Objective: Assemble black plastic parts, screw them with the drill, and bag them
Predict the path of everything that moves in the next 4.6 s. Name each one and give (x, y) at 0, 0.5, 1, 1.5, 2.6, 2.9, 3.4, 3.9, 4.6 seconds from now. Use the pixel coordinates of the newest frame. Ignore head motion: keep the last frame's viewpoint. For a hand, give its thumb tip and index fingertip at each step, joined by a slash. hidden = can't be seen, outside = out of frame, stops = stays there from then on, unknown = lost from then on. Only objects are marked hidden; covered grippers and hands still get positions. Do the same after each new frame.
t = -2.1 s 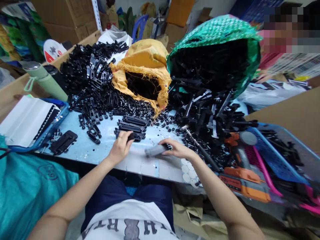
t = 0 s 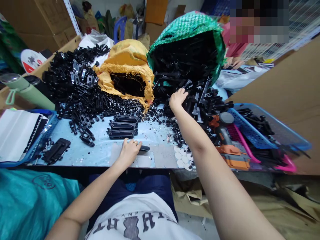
black plastic housing: (142, 148) (126, 149) (132, 149) (131, 151) (143, 150) (143, 150) (139, 149) (139, 150) (130, 149)
black plastic clip: (134, 151) (133, 159) (133, 159) (133, 159) (133, 159) (133, 159) (131, 157) (131, 159) hidden
long black plastic strip: hidden (160, 140) (150, 157) (150, 159) (158, 156) (158, 156) (158, 156) (158, 156) (163, 156)
left hand: (135, 147)/(142, 143) (148, 139)/(149, 141) (149, 162)/(144, 147) (146, 166)/(144, 149) (155, 120)/(157, 120) (145, 127)/(146, 123) (126, 146)/(127, 142) (127, 149)/(130, 145) (133, 154)/(130, 159)
right hand: (175, 93)/(176, 95) (160, 135)/(158, 141) (152, 161)/(155, 158) (150, 162)/(154, 159) (161, 146)/(160, 142) (162, 124)/(160, 123) (153, 147)/(154, 146) (150, 152)/(148, 149) (129, 152)/(123, 145)

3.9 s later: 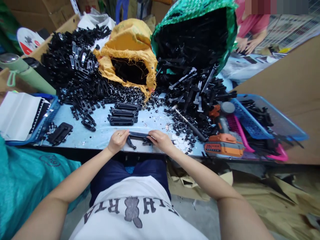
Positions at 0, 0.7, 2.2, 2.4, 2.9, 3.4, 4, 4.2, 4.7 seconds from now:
black plastic housing: (138, 135) (130, 135) (147, 172) (140, 155) (123, 129) (119, 129) stops
long black plastic strip: (151, 142) (160, 141) (164, 177) (147, 150) hidden hidden hidden hidden hidden
black plastic housing: hidden hidden hidden hidden hidden (136, 81) (148, 137) (145, 132) (139, 134)
left hand: (127, 134)/(129, 131) (132, 140)/(130, 144) (134, 170)/(149, 167) (131, 167)/(138, 141) (125, 116)/(123, 109) (120, 86)/(123, 81) (129, 137)/(128, 134) (133, 136)/(135, 130) (133, 135)/(135, 127)
right hand: (149, 138)/(147, 135) (128, 136)/(123, 130) (158, 155)/(143, 153) (136, 137)/(130, 129) (142, 81)/(140, 80) (137, 84)/(136, 85) (146, 142)/(146, 134) (142, 133)/(140, 125) (141, 135)/(136, 124)

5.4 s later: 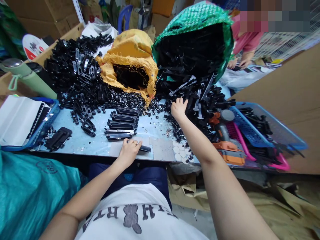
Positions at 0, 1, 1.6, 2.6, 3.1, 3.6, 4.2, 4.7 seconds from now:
black plastic housing: (143, 148) (135, 146) (132, 147) (133, 146) (140, 145) (140, 145) (139, 145) (138, 147)
long black plastic strip: hidden (152, 156) (149, 153) (151, 152) (158, 153) (158, 153) (158, 153) (152, 152)
left hand: (135, 147)/(143, 142) (147, 156)/(148, 142) (146, 157)/(144, 143) (149, 156)/(145, 145) (158, 118)/(160, 118) (126, 135)/(124, 133) (128, 139)/(127, 134) (147, 155)/(146, 145)
right hand: (173, 105)/(173, 105) (157, 159)/(156, 154) (153, 155)/(155, 152) (154, 153)/(157, 149) (172, 136)/(172, 135) (174, 131)/(174, 128) (155, 143)/(155, 142) (152, 148)/(149, 146)

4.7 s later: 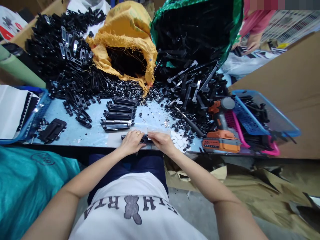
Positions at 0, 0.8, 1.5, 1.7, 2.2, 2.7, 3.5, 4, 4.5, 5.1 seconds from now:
black plastic housing: (136, 137) (136, 140) (143, 182) (142, 195) (113, 136) stops
long black plastic strip: (150, 142) (150, 143) (161, 182) (160, 190) hidden hidden hidden hidden hidden hidden
orange cordless drill: (222, 124) (222, 124) (222, 124) (222, 124) (222, 124) (219, 128) (132, 86) (122, 84) (118, 93) (116, 102)
left hand: (145, 145)/(144, 135) (147, 145)/(143, 137) (139, 173)/(139, 170) (126, 189)/(143, 181) (124, 140)/(122, 127) (137, 114)/(130, 104) (140, 117)/(134, 106) (140, 117)/(134, 106) (138, 120)/(131, 109) (136, 125)/(129, 113)
right hand: (150, 138)/(147, 137) (151, 144)/(147, 135) (167, 181)/(161, 171) (164, 175)/(144, 170) (196, 116)/(209, 109) (204, 112)/(210, 116) (128, 95)/(127, 93) (121, 93)/(122, 93) (116, 104)/(117, 100) unknown

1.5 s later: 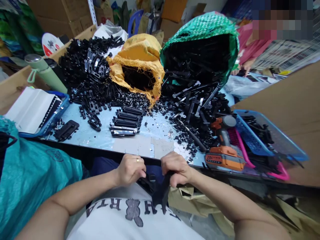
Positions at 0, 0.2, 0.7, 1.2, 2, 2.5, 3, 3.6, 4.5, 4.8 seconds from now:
black plastic housing: (146, 185) (145, 195) (119, 141) stops
long black plastic strip: (162, 191) (161, 198) hidden hidden hidden hidden hidden hidden hidden hidden
orange cordless drill: (225, 141) (225, 141) (225, 141) (222, 143) (142, 98) (133, 96) (129, 103) (126, 110) (123, 122) (156, 99)
left hand: (144, 173)/(143, 174) (133, 185)/(146, 183) (129, 146)/(128, 133) (143, 123)/(137, 113) (146, 126)/(140, 115) (146, 126)/(141, 115) (144, 129)/(138, 118) (141, 133)/(136, 121) (139, 130)/(134, 122) (138, 120)/(135, 113)
right hand: (169, 185)/(163, 177) (166, 178)/(148, 173) (198, 130)/(211, 124) (206, 127)/(212, 131) (137, 105)/(136, 104) (131, 103)/(132, 103) (126, 112)/(127, 109) unknown

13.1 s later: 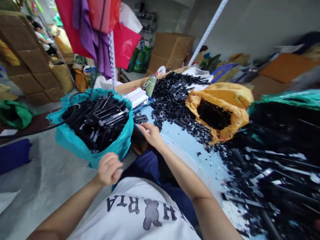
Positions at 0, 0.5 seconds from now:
left hand: (131, 148)/(129, 142) (165, 121)/(160, 120)
right hand: (139, 127)/(136, 129) (183, 149)/(179, 152)

